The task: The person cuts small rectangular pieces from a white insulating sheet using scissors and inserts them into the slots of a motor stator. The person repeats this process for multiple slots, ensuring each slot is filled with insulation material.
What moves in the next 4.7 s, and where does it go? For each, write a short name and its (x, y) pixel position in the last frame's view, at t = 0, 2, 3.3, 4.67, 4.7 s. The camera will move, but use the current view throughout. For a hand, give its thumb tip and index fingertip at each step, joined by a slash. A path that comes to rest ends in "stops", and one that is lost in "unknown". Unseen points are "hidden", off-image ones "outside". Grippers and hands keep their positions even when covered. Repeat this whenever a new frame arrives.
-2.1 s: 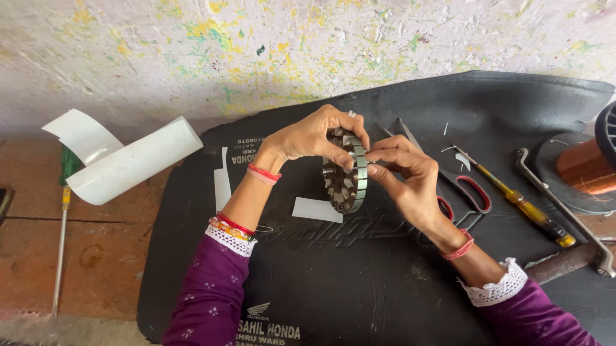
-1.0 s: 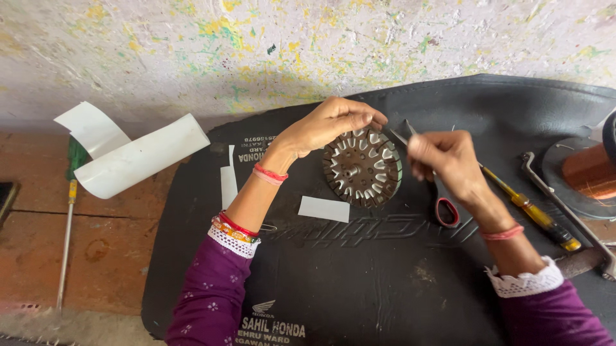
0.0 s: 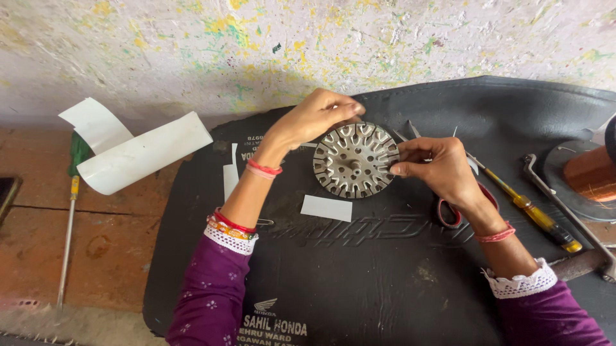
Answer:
yellow-handled screwdriver: (525, 204) (508, 190) (509, 174) (473, 185) (473, 185)
right hand: (395, 168)/(394, 147) (473, 169)/(490, 162) (416, 145)/(413, 137) (443, 132)/(436, 126) (444, 132)/(436, 126)

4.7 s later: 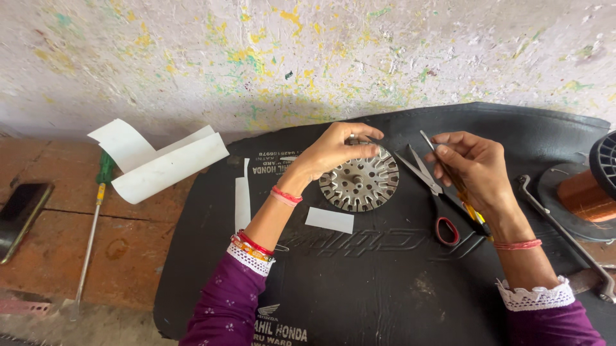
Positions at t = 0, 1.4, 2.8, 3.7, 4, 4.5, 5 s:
yellow-handled screwdriver: (464, 195) (479, 201) stops
left hand: (377, 154)/(381, 140) (343, 119)/(353, 123) (372, 164)/(378, 154) (375, 160)/(381, 136) (375, 163)/(381, 153) (375, 162)/(381, 153) (379, 173)/(385, 157)
right hand: (439, 148)/(432, 142) (493, 132)/(475, 130) (400, 168)/(402, 182) (398, 175)/(401, 190) (399, 179)/(400, 187) (401, 180)/(391, 161) (400, 181)/(392, 161)

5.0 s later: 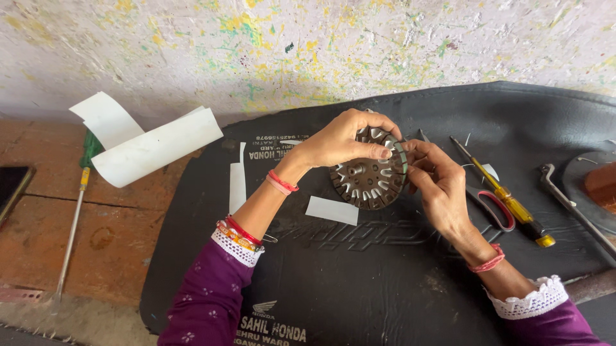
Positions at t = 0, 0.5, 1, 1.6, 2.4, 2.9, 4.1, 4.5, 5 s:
round metal motor stator: (369, 169) (368, 168) (367, 168) (368, 170) (366, 164) (370, 162) (364, 165) (340, 137) (349, 132)
small white rectangular insulation piece: (332, 210) (332, 210) (332, 210) (332, 210) (332, 210) hidden (334, 107) (296, 90) (301, 73)
left hand: (390, 159)/(397, 142) (389, 150)/(400, 136) (390, 146)/(397, 138) (387, 143)/(395, 140) (318, 109)/(324, 97) (334, 210)/(337, 207) (327, 110)/(339, 115) (297, 94)/(305, 100) (293, 78)/(303, 92)
right hand: (412, 169)/(404, 147) (412, 169)/(404, 145) (411, 170)/(403, 147) (410, 172)/(402, 147) (416, 156)/(415, 163) (477, 174)/(496, 170) (393, 189)/(397, 182) (378, 143)/(379, 136) (399, 147)/(395, 133)

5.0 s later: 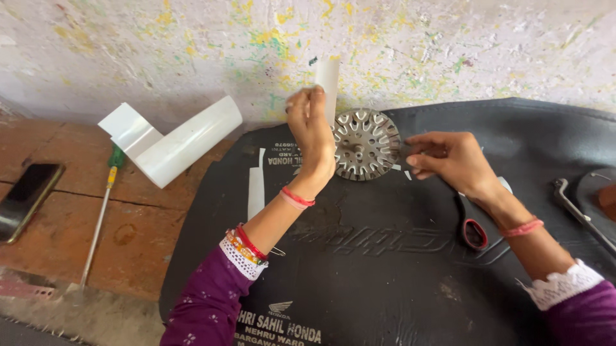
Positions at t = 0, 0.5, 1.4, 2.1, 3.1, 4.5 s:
black and red scissors: (467, 216) (467, 216) (507, 188) (475, 181) (460, 175) (460, 182)
small white rectangular insulation piece: (327, 86) (441, 183) (449, 186) (444, 115) (446, 123) (455, 122)
left hand: (319, 90)/(326, 104) (431, 177)/(435, 183) (436, 185)/(437, 184) (442, 128)/(441, 122) (444, 139)/(444, 131) (453, 139)/(457, 123)
right hand: (414, 159)/(410, 145) (492, 218)/(514, 221) (506, 206)/(499, 206) (468, 210)/(440, 211) (471, 217)/(435, 216) (453, 228)/(446, 236)

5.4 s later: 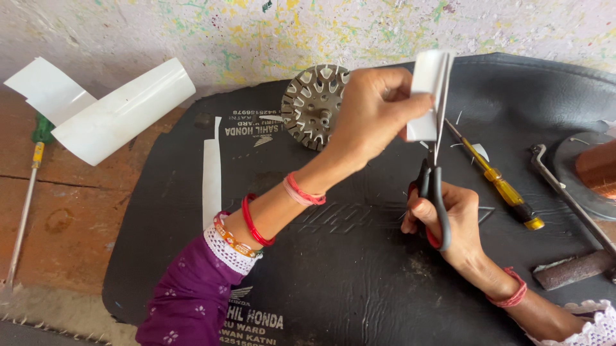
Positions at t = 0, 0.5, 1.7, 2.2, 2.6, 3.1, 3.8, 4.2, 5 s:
black and red scissors: (434, 161) (436, 162) (435, 166) (442, 165) (442, 165) (455, 152) (464, 150) (456, 176) (443, 165)
small white rectangular insulation piece: (428, 96) (428, 107) (424, 133) (431, 147) (431, 148) (426, 140) (440, 130) (427, 137) (436, 97)
left hand: (431, 99)/(430, 108) (432, 108)/(428, 118) (430, 111)/(420, 125) (436, 128)/(429, 138) (435, 126)/(425, 138) (430, 122)/(432, 125) (421, 116)/(419, 113) (418, 116)/(428, 109) (410, 103)/(418, 95)
right hand: (417, 205)/(413, 210) (418, 199)/(415, 210) (416, 200)/(414, 213) (430, 202)/(412, 209) (423, 197)/(417, 214) (424, 182)/(423, 192) (464, 170)/(481, 147) (463, 175)/(465, 155) (449, 188)/(468, 170)

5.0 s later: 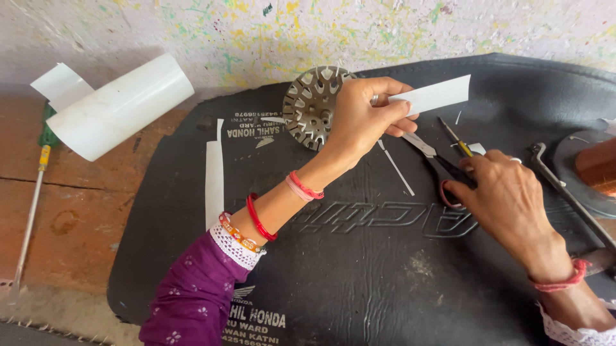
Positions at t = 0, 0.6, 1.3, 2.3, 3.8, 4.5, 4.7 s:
black and red scissors: (440, 163) (429, 150) (425, 152) (428, 152) stops
small white rectangular insulation piece: (430, 96) (420, 74) (395, 45) (433, 104) (433, 111) (435, 125) (431, 123)
left hand: (406, 103)/(413, 95) (398, 81)/(403, 81) (375, 59)/(377, 58) (410, 103)/(410, 108) (412, 109)/(411, 113) (419, 123)/(417, 126) (418, 121)/(416, 125)
right hand: (447, 186)/(464, 168) (434, 183)/(415, 187) (435, 197)/(414, 194) (438, 200)/(411, 197) (423, 206)/(413, 210) (423, 203)/(411, 205) (421, 200)/(412, 205)

